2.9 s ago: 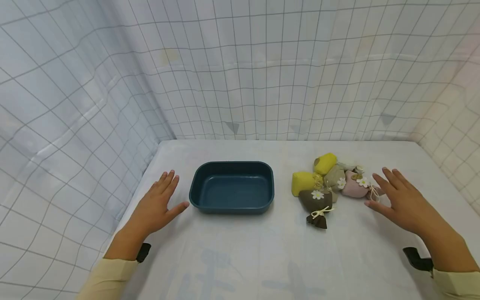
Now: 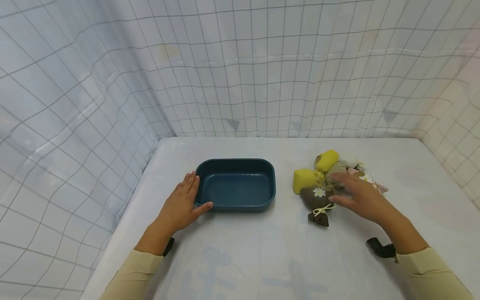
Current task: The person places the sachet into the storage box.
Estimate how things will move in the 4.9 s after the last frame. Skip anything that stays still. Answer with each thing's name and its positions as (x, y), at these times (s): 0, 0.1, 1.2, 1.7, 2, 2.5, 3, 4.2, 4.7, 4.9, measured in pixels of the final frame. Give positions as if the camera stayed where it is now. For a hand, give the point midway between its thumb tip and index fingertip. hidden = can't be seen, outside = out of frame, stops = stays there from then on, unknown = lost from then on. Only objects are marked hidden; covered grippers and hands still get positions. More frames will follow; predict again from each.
right hand: (321, 188) (320, 189) (311, 190) (308, 190) (307, 191) (306, 193) (314, 198) (308, 203) (306, 205) (304, 205)

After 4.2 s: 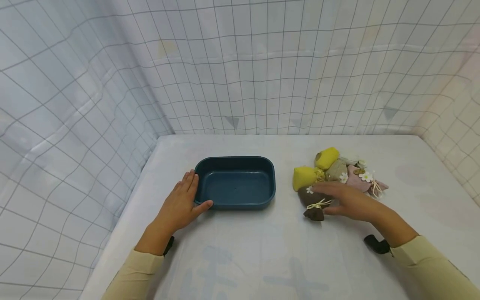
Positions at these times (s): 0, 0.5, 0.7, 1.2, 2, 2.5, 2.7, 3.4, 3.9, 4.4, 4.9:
dark brown sachet: (313, 201) (313, 201) (313, 201) (310, 202) (304, 200) (293, 187) (288, 183) (262, 160) (240, 153) (222, 149) (213, 153)
right hand: (308, 201) (306, 203) (305, 204) (304, 201) (297, 197) (288, 184) (283, 179) (256, 158) (233, 152) (215, 146) (208, 149)

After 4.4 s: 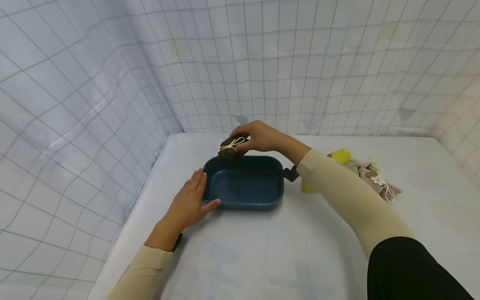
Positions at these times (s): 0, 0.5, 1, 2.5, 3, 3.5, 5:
dark brown sachet: (231, 148) (221, 152) (217, 157) (220, 176) (221, 185) stops
right hand: (224, 145) (217, 148) (212, 154) (214, 172) (213, 168) (218, 160) (212, 178)

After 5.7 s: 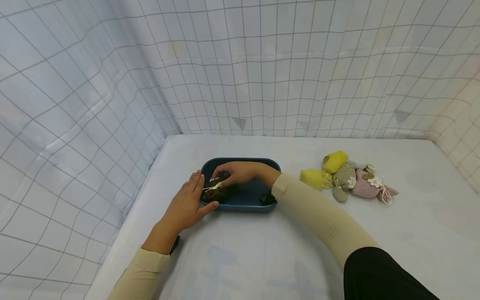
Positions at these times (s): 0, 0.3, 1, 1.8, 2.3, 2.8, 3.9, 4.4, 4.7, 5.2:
right hand: (210, 184) (210, 186) (210, 184) (224, 165) (266, 160) (296, 163) (305, 172) (303, 177) (303, 176) (299, 175)

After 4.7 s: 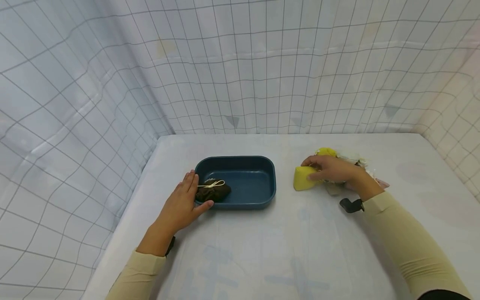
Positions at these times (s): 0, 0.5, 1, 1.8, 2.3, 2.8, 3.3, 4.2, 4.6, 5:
yellow sachet: (306, 178) (302, 177) (297, 172) (274, 155) (259, 153) (243, 161) (229, 168) (216, 172) (209, 173) (213, 168)
right hand: (296, 173) (292, 172) (287, 166) (265, 150) (249, 149) (230, 158) (216, 166) (203, 170) (196, 172) (197, 163)

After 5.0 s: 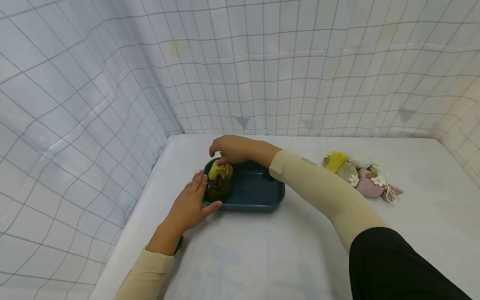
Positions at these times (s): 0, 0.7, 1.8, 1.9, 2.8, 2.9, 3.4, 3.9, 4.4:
right hand: (206, 163) (251, 147) (317, 144) (324, 145) (374, 162) (376, 165) (375, 174) (367, 177) (365, 176)

